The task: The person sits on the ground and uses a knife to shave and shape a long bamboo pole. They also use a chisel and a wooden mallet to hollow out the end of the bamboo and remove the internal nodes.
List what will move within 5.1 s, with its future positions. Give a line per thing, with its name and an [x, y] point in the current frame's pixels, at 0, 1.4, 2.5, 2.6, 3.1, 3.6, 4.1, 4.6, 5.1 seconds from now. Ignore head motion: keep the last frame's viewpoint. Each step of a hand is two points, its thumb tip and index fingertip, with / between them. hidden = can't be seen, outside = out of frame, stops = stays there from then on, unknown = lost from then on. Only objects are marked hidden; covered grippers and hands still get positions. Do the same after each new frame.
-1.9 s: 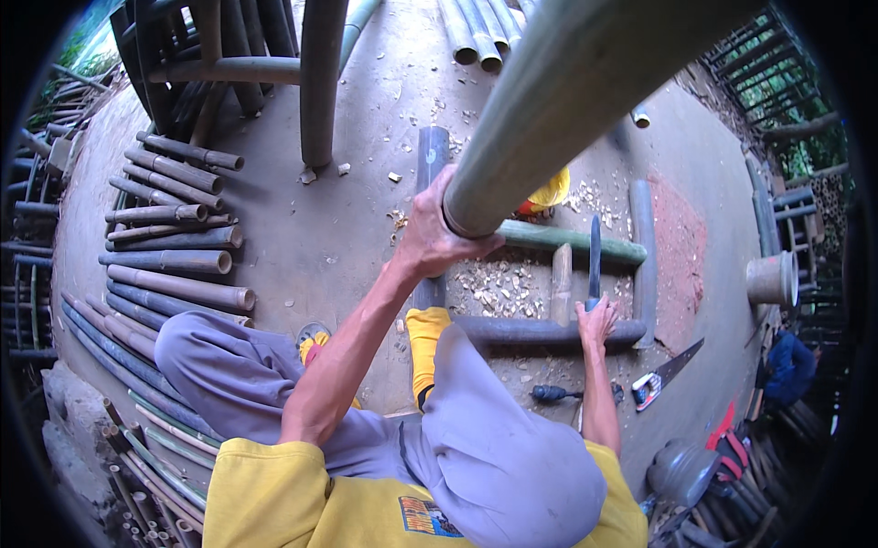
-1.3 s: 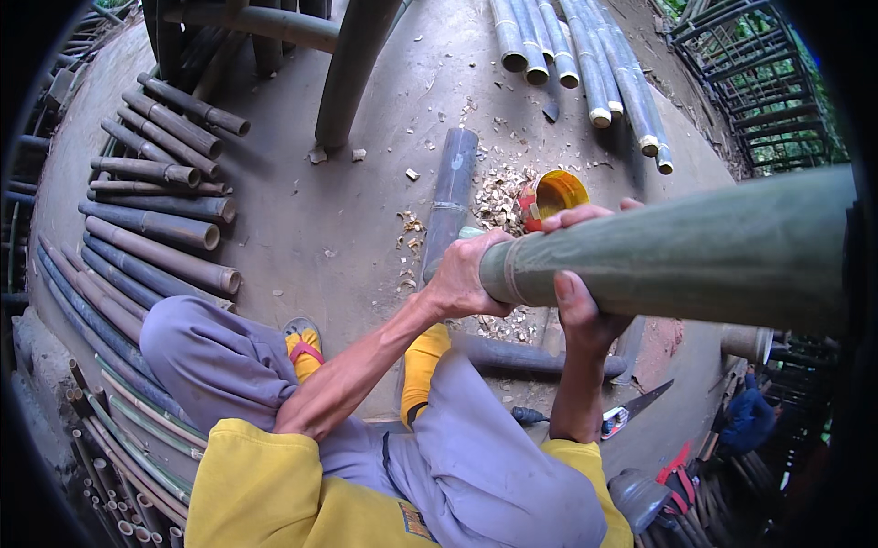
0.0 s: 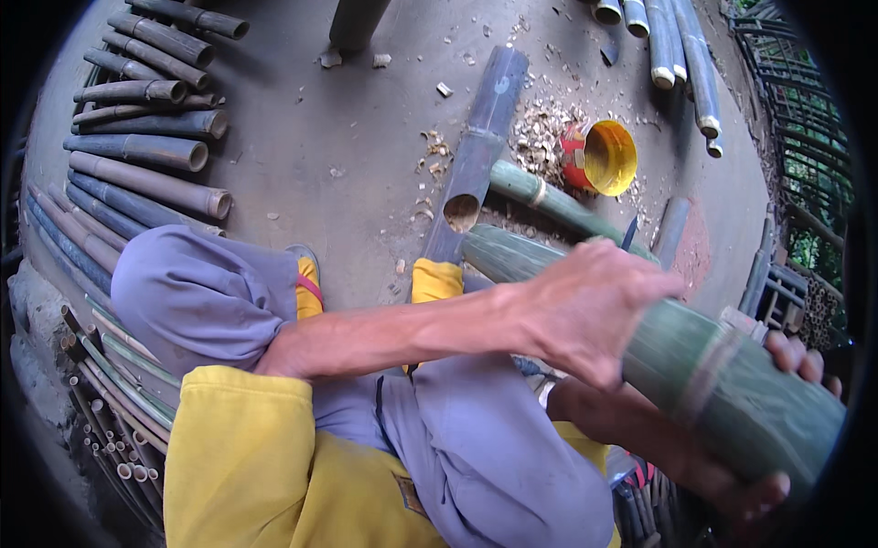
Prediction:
long green bamboo pole: [679, 359] [631, 263] [670, 279] [682, 271] [720, 295] [700, 304] [619, 243] [602, 227] [569, 218]
long-bladed knife: [630, 234] [630, 234] [630, 234] [630, 234] [630, 234] [630, 234] [630, 234] [630, 234] [630, 289]
left hand: [614, 352]/[654, 290] [414, 155]/[447, 180] [425, 102]/[433, 107] [453, 93]/[451, 86] [505, 173]/[562, 87] [413, 141]/[426, 98] [304, 201]/[311, 165] [294, 243]/[290, 194] [296, 250]/[294, 193]
right hand: [771, 491]/[838, 354] [741, 279]/[727, 264] [774, 369]/[777, 310] [783, 381]/[793, 310] [789, 430]/[810, 341] [742, 336]/[740, 308] [600, 218]/[599, 213] [562, 205]/[566, 203] [573, 300]/[607, 297]

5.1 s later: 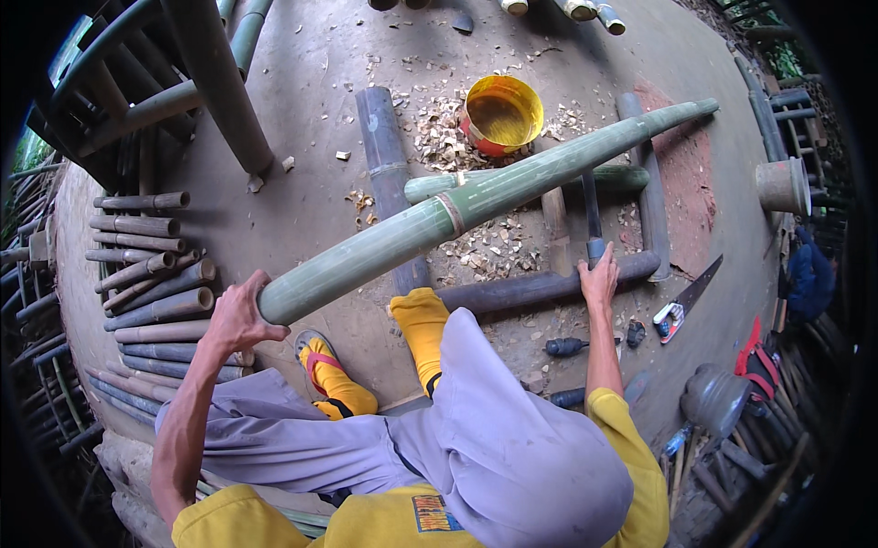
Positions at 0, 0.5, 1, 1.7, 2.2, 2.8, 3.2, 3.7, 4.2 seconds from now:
long-bladed knife: [593, 219] [598, 273] [483, 223] [452, 228] [447, 225] [405, 246] [425, 241] [477, 207] [563, 227]
left hand: [282, 330]/[267, 291] [313, 309]/[305, 261] [334, 308]/[326, 272] [333, 309]/[325, 273] [334, 309]/[325, 273] [332, 312]/[326, 275] [332, 311]/[328, 276] [331, 311]/[327, 277] [331, 308]/[320, 276]
right hand: [583, 263]/[615, 240] [565, 334]/[580, 321] [482, 247]/[479, 259] [471, 251]/[469, 262] [469, 249]/[470, 261] [439, 303]/[439, 254] [446, 300]/[450, 256] [460, 271]/[472, 227] [528, 272]/[564, 244]

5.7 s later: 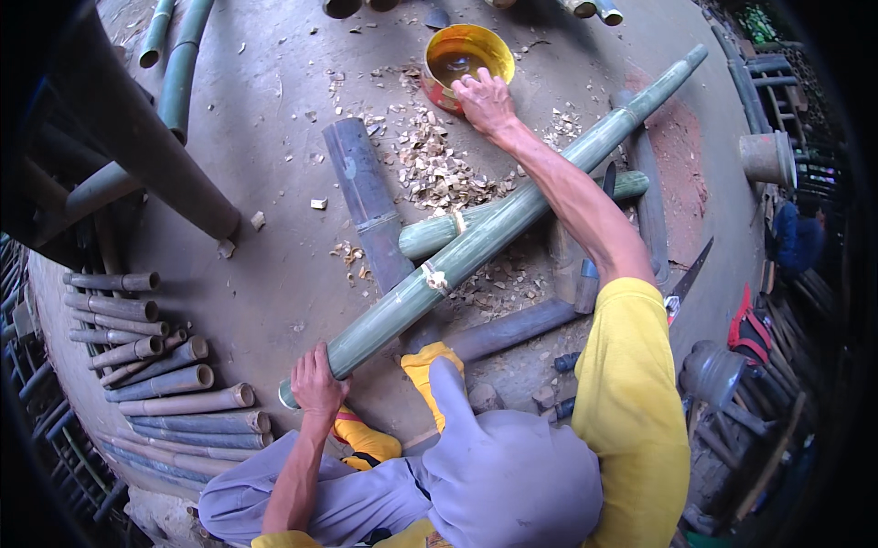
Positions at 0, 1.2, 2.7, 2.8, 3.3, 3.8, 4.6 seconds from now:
long green bamboo pole: [494, 233] [485, 215] [483, 214] [481, 218] [482, 209] [474, 210] [472, 212]
long-bladed knife: [590, 267] [513, 264] [478, 248] [404, 309] [421, 294] [430, 290] [491, 233]
right hand: [465, 96]/[462, 92] [506, 322]/[525, 295] [461, 317]/[470, 275] [457, 334]/[455, 294] [462, 321]/[468, 277] [455, 340]/[455, 301] [473, 310]/[481, 264]

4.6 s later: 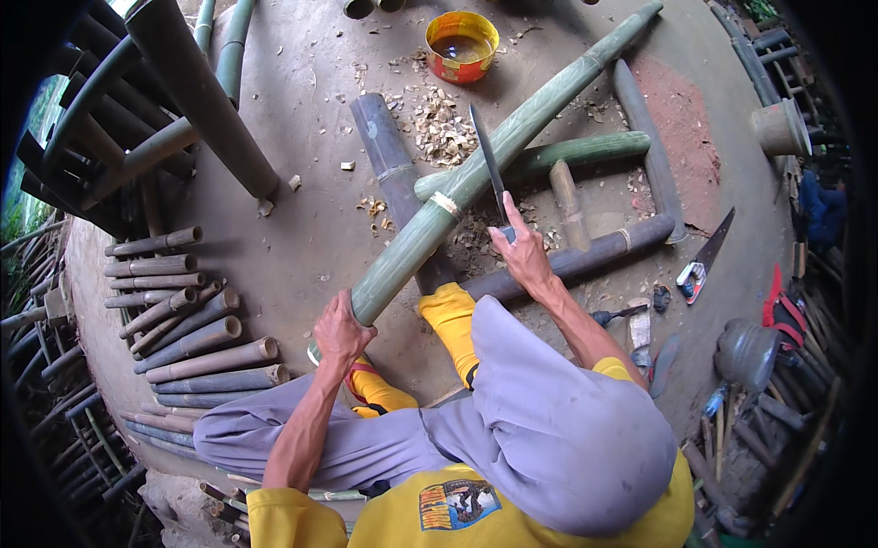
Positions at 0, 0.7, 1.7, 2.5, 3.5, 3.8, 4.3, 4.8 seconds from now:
long-bladed knife: [494, 178] [422, 263] [485, 174] [484, 181] [429, 251] [438, 227] [421, 246] [526, 158]
left hand: [369, 330]/[349, 298] [374, 340]/[359, 309] [376, 333]/[360, 300] [382, 334]/[363, 306] [380, 330]/[361, 299] [377, 328]/[363, 294] [371, 327]/[367, 296] [363, 336]/[352, 300]
right hand: [484, 253]/[489, 209] [479, 285]/[468, 244] [484, 248]/[486, 206] [487, 250]/[491, 206] [479, 275]/[473, 231] [485, 265]/[482, 223] [479, 269]/[473, 226] [527, 217]/[542, 177]

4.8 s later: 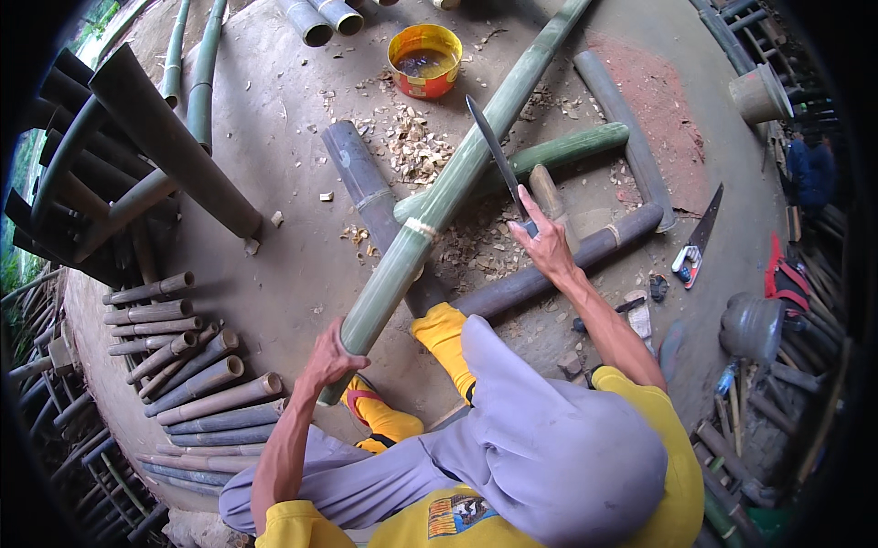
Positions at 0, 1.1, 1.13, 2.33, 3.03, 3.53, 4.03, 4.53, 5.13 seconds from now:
long green bamboo pole: [457, 178] [418, 218] [415, 219] [405, 225] [421, 236] [449, 263] [450, 262] [455, 260] [457, 254]
long-bladed knife: [503, 167] [421, 241] [399, 266] [390, 259] [468, 211] [439, 271] [451, 268] [498, 227] [476, 230]
left hand: [361, 363]/[347, 328] [369, 344]/[347, 315] [369, 345]/[348, 317] [344, 353]/[332, 314] [340, 359]/[329, 316] [384, 332]/[377, 293] [373, 332]/[367, 299] [381, 339]/[372, 303] [385, 327]/[376, 293]
right hand: [511, 227]/[523, 185] [450, 291]/[441, 248] [450, 306]/[433, 266] [433, 307]/[420, 264] [474, 280]/[490, 233] [477, 323]/[472, 282] [485, 321]/[479, 280] [488, 295]/[500, 252] [492, 295]/[502, 252]

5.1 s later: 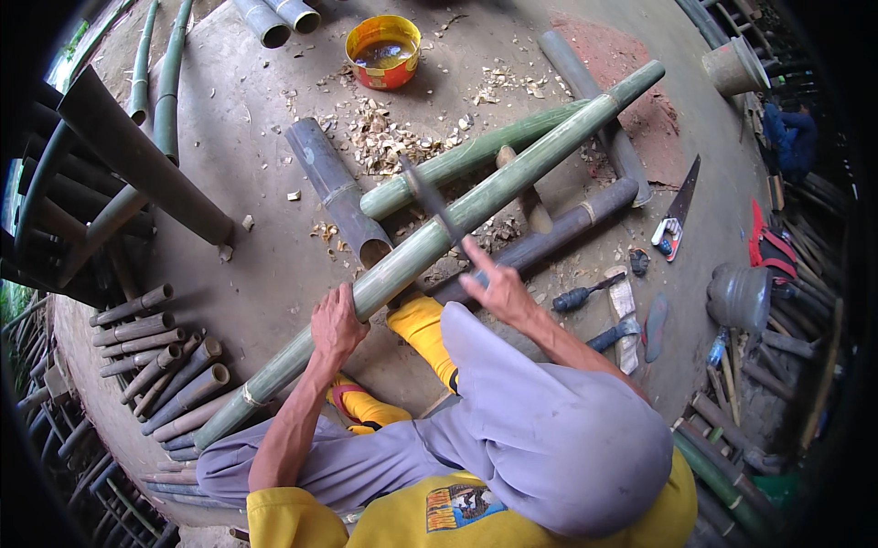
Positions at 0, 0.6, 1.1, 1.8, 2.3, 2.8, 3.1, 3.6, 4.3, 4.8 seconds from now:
long green bamboo pole: [428, 242] [418, 242] [416, 235] [410, 231] stops
long-bladed knife: [443, 216] [419, 248] [461, 202] [429, 212] [404, 256] [418, 234] [460, 184] [456, 183] [397, 252] [442, 201]
left hand: [362, 322]/[349, 289] [360, 320]/[347, 285] [352, 305]/[340, 274] [353, 312]/[338, 279] [348, 306]/[335, 274] [352, 303]/[338, 272] [349, 300]/[335, 263] [351, 307]/[336, 277] stops
right hand: [465, 280]/[472, 236] [457, 301]/[452, 256] [462, 262]/[474, 217] [456, 272]/[455, 230] [454, 282]/[448, 241] [453, 282]/[449, 237] [469, 238]/[481, 196] [456, 242]/[472, 200] [446, 282]/[444, 237] [448, 255]/[459, 210]

